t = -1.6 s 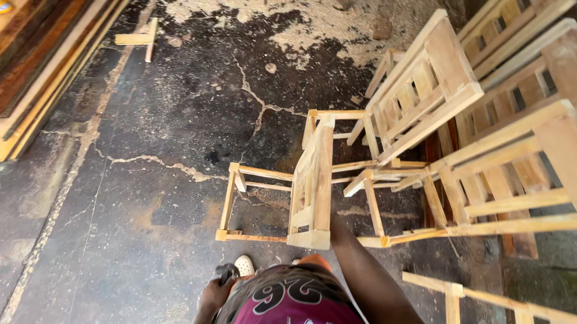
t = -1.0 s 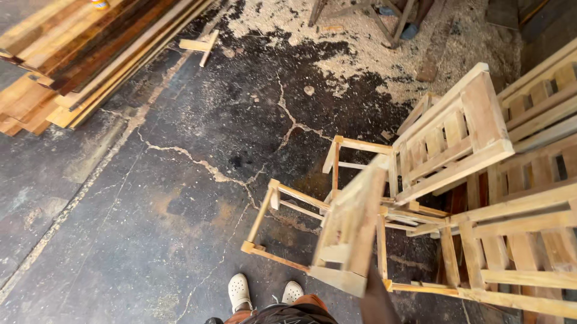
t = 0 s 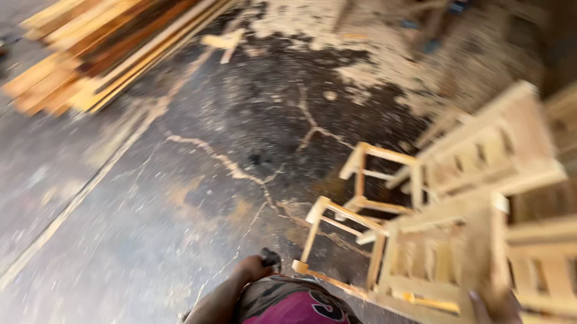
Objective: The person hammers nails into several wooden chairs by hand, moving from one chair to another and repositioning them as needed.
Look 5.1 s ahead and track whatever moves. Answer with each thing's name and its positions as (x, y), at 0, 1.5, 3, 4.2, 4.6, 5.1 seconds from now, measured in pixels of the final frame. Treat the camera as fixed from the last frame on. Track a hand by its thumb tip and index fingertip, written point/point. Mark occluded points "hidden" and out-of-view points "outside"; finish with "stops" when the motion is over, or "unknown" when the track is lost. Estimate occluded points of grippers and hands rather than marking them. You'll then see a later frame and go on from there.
black claw hammer: (269, 261) (266, 241) outside outside outside outside
pale wooden chair frame with slatted back: (397, 257) (338, 225) stops
left hand: (276, 271)/(264, 270) (274, 250)/(260, 248) outside outside outside outside
right hand: (454, 261)/(450, 257) (339, 322)/outside outside outside outside outside

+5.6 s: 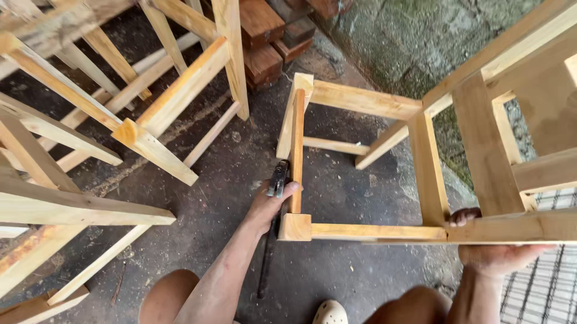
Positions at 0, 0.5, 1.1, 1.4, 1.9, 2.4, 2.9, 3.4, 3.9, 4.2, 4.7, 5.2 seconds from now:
black claw hammer: (275, 202) (258, 208) (217, 214) (224, 180) (231, 156) (223, 157) (221, 155) (314, 199) (301, 266) (304, 268) (317, 257) (326, 263)
pale wooden chair frame with slatted back: (424, 167) (427, 180) (378, 174) (368, 183) (344, 189) (325, 194) (324, 198) (322, 216) (319, 200) (335, 194) (343, 185) (350, 188)
small metal nails: hidden hidden hidden hidden hidden hidden hidden hidden (197, 244) (195, 231) (224, 216) (223, 226)
left hand: (297, 185)/(293, 182) (282, 179)/(269, 178) (239, 199)/(232, 208) (247, 173)/(236, 188) (251, 154)/(236, 171) (240, 157)/(221, 174) (249, 151)/(229, 151) (257, 184)/(259, 167) (195, 235)/(199, 224) (199, 226)/(206, 221) (227, 222)/(228, 215) (226, 231)/(230, 225)
right hand: (552, 245)/(502, 203) outside/(504, 203) (459, 154)/(439, 153) (444, 163)/(426, 164) (407, 162)/(393, 168) (385, 169)/(372, 174) (384, 184)/(393, 166) (286, 239)/(290, 233) (299, 304)/(300, 294) (302, 302)/(304, 295) (319, 282)/(320, 276) (327, 291)/(322, 282)

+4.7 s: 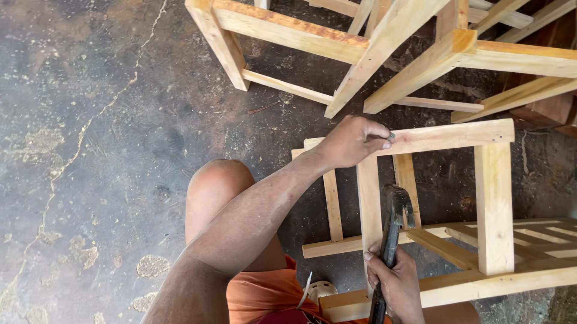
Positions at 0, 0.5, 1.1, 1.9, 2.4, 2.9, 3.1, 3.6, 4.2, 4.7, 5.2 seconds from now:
black claw hammer: (389, 243) (400, 256) (422, 241) (422, 200) (432, 214) (418, 210) (422, 205) (541, 209) (437, 203) (425, 209) (428, 198)
pale wooden chair frame with slatted back: (460, 229) (463, 238) (461, 239) (465, 237) (472, 241) (469, 239) stops
small metal nails: (390, 138) (382, 143) (381, 146) (380, 149) (379, 150) (378, 149) (378, 147) (380, 147) (379, 150) (375, 142) (376, 144)
left hand: (387, 145)/(391, 140) (379, 148)/(386, 149) (380, 153)/(387, 151) (378, 157)/(383, 157) (377, 153)/(383, 154) (378, 154)/(384, 153) (377, 153)/(384, 151) (376, 154)/(383, 153) (376, 156)/(383, 152) (374, 149)/(378, 146) (374, 150)/(379, 148)
right hand: (367, 256)/(371, 254) (378, 270)/(377, 261) (402, 258)/(399, 257) (420, 227)/(427, 226) (419, 238)/(417, 237) (406, 234)/(405, 227) (408, 231)/(407, 226) (466, 258)/(464, 239) (422, 228)/(421, 233) (411, 231)/(409, 236) (409, 224)/(409, 222)

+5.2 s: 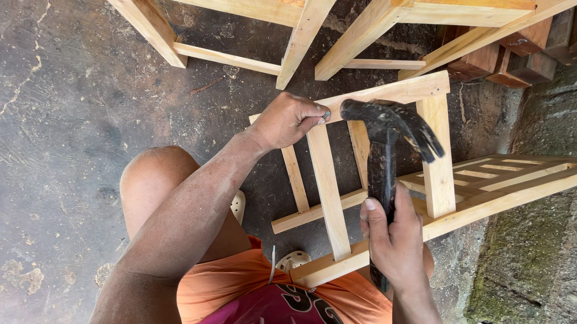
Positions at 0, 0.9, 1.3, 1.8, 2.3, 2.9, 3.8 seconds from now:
black claw hammer: (382, 169) (412, 174) (383, 175) (392, 155) (400, 197) (410, 232) (511, 144)
pale wooden chair frame with slatted back: (417, 189) (416, 193) (416, 186) (415, 188) (415, 187) (393, 198) (393, 185)
small metal nails: (325, 115) (322, 112) (324, 108) (324, 114) (322, 102) (424, 90) (431, 82)
left hand: (325, 122)/(330, 119) (322, 115)/(327, 111) (322, 115)/(327, 112) (322, 121)/(328, 116) (322, 108)/(328, 104) (425, 95)/(430, 92) (427, 89)/(434, 87)
right hand: (367, 199)/(366, 196) (390, 200)/(391, 199) (372, 198)/(370, 201) (362, 179)/(369, 166) (387, 217)/(384, 220) (399, 244)/(392, 245) (488, 164)/(485, 156)

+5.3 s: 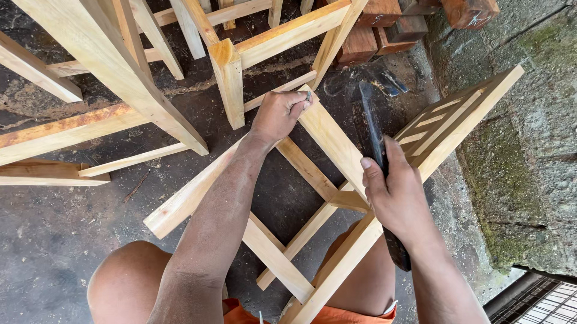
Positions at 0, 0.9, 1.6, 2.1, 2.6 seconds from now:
black claw hammer: (375, 144) (368, 146) (353, 150) (374, 141) (353, 143)
right hand: (366, 161)/(371, 147) (357, 157)/(363, 146) (342, 154)/(357, 143) (360, 158)/(367, 156) (342, 154)/(354, 146)

